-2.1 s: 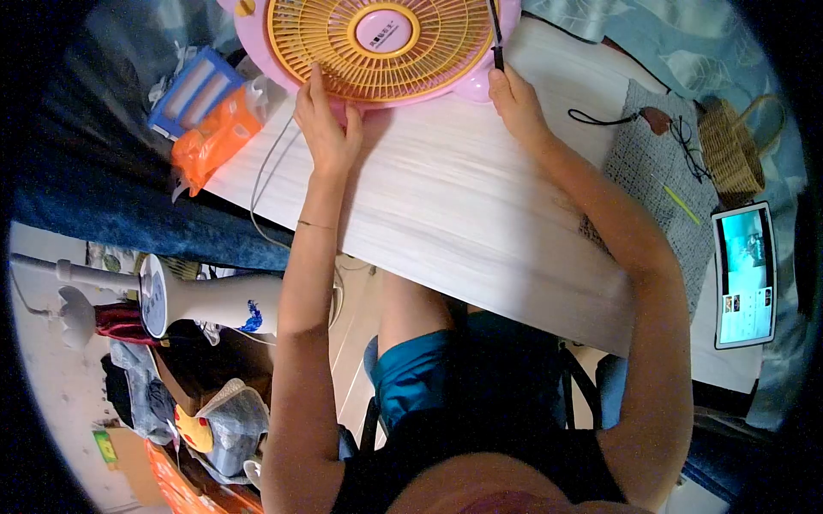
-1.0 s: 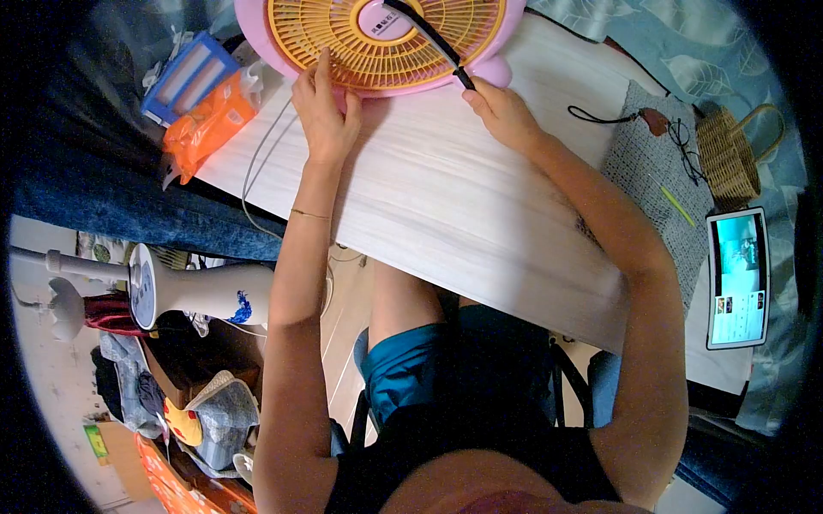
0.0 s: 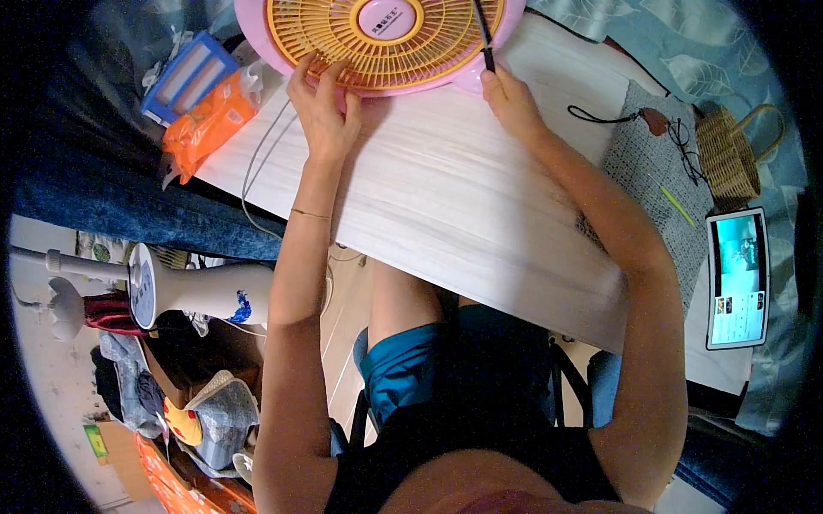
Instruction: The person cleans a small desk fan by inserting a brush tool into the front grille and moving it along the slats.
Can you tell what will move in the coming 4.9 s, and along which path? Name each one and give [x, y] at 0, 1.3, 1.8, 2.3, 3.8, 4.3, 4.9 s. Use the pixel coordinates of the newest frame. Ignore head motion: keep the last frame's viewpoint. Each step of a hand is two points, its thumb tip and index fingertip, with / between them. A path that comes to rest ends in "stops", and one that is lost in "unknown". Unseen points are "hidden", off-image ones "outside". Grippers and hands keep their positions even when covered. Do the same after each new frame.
black long-handled cleaning brush: [485, 33] [494, 32] [485, 34] [419, 59] [496, 33] [441, 44] [451, 43]
right hand: [485, 72]/[486, 79] [488, 68]/[485, 65] [481, 75]/[483, 77] [462, 98]/[470, 94] [489, 67]/[490, 75] [465, 92]/[467, 86] [467, 91]/[473, 92]

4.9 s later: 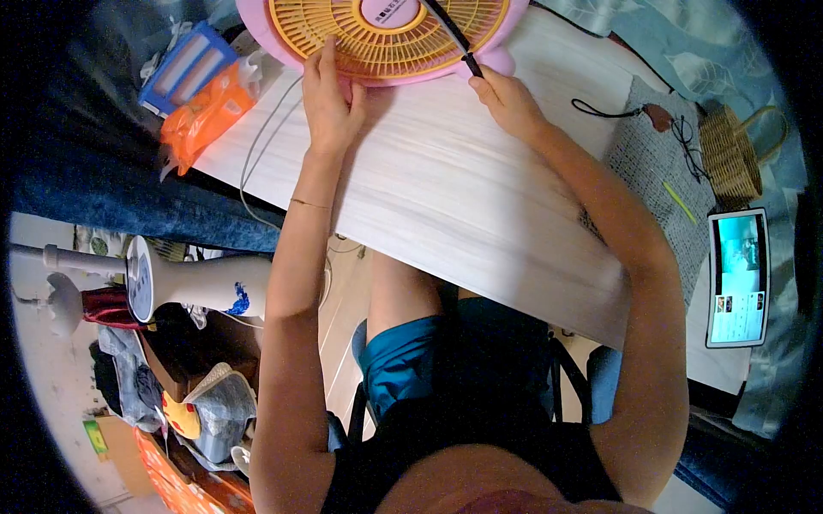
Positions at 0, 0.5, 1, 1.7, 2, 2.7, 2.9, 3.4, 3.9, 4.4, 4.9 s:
black long-handled cleaning brush: [455, 33] [487, 28] [509, 25] [512, 24] [482, 31] [479, 31] [454, 34] [454, 33] [481, 30] [502, 26] [497, 27]
right hand: [470, 81]/[476, 82] [480, 72]/[481, 76] [500, 54]/[498, 70] [497, 57]/[496, 64] [480, 69]/[486, 81] [480, 69]/[485, 81] [473, 78]/[478, 80] [470, 81]/[473, 79] [480, 68]/[485, 77] [496, 58]/[494, 68] [491, 61]/[490, 66]

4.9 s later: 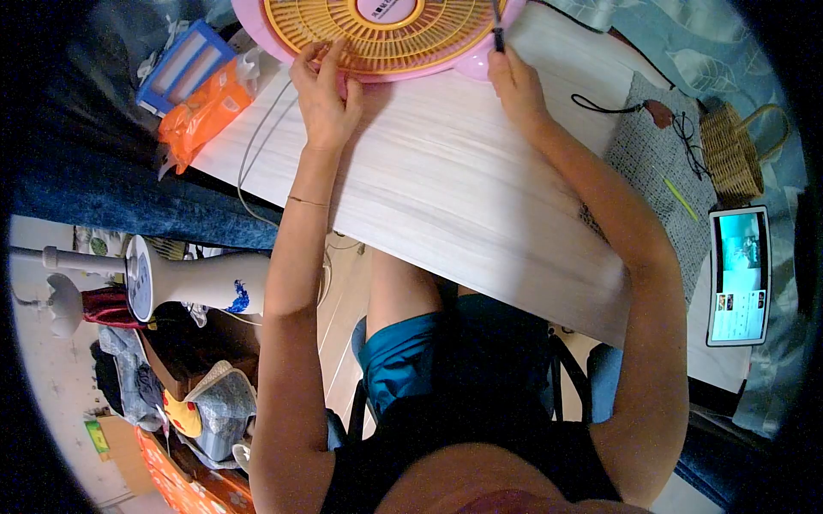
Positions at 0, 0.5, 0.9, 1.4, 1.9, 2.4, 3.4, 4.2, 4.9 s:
black long-handled cleaning brush: [496, 22] [454, 29] [493, 23] [498, 21] [451, 31] [461, 29] [458, 29] [502, 22] [508, 21]
left hand: [350, 78]/[341, 40] [352, 77]/[334, 35] [350, 76]/[330, 36] [346, 77]/[332, 37] [351, 78]/[335, 38] [350, 75]/[326, 32] [352, 78]/[341, 40] stops
right hand: [490, 56]/[489, 61] [469, 74]/[474, 73] [490, 54]/[491, 72] [491, 54]/[490, 60] [467, 77]/[474, 75] [475, 69]/[480, 71] [474, 70]/[481, 71] [493, 52]/[493, 64] [497, 52]/[495, 59]

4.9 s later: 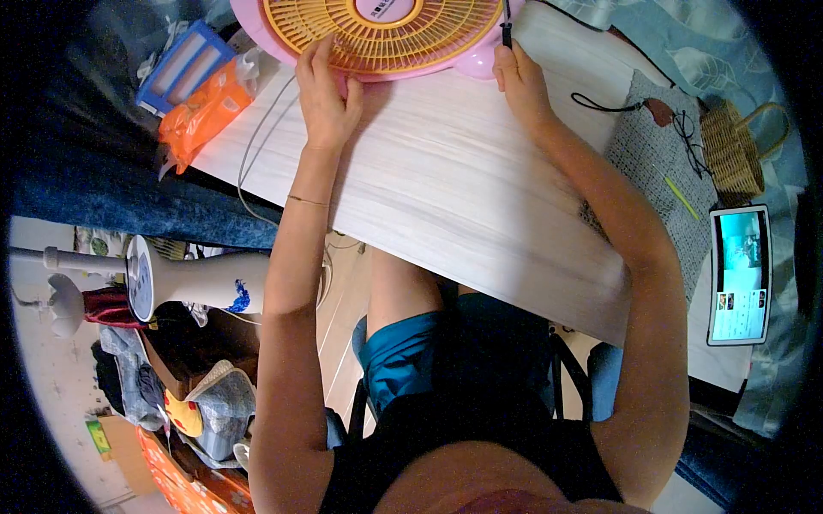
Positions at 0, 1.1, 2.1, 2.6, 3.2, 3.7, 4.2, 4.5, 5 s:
black long-handled cleaning brush: [507, 19] [475, 27] [506, 21] [466, 28] [464, 28] [455, 31] [486, 25] [485, 25] [502, 21]
right hand: [496, 51]/[494, 58] [479, 64]/[482, 65] [491, 53]/[490, 59] [476, 66]/[480, 68] [475, 66]/[478, 66] [468, 74]/[475, 75] [483, 58]/[485, 72] [478, 63]/[483, 73] [493, 52]/[493, 62]

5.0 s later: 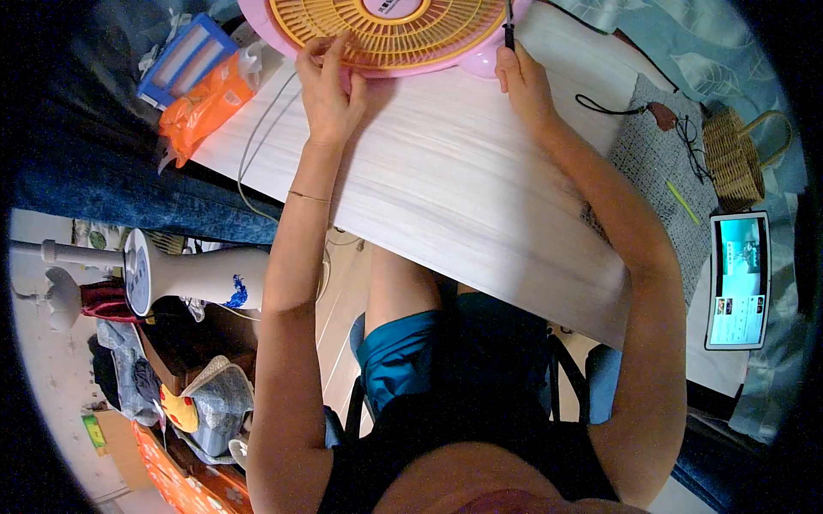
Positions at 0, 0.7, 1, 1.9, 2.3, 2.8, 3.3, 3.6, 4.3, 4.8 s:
black long-handled cleaning brush: [509, 21] [497, 22] [463, 30] [463, 27] [465, 28] [506, 22] [483, 25] [496, 20] [461, 30] [495, 21]
right hand: [499, 51]/[498, 62] [492, 55]/[494, 68] [475, 73]/[482, 74] [477, 70]/[481, 70] [476, 70]/[482, 69] [498, 52]/[499, 61] [486, 62]/[490, 61] [490, 58]/[491, 63] [473, 72]/[476, 69] [486, 59]/[486, 58]

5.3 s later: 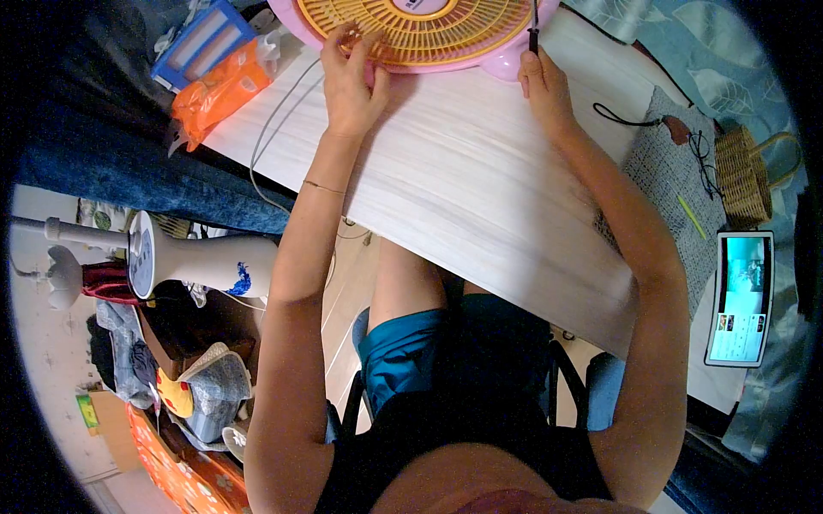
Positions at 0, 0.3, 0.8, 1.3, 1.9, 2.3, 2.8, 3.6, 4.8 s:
black long-handled cleaning brush: [535, 23] [487, 31] [516, 27] [518, 26] [532, 26] [489, 32] [513, 30] [489, 32] [486, 33]
right hand: [520, 55]/[520, 63] [494, 76]/[497, 73] [511, 59]/[514, 74] [511, 59]/[512, 63] [519, 57]/[519, 65] [496, 73]/[502, 72] [508, 63]/[508, 68] [495, 74]/[499, 72] [494, 76]/[499, 76]

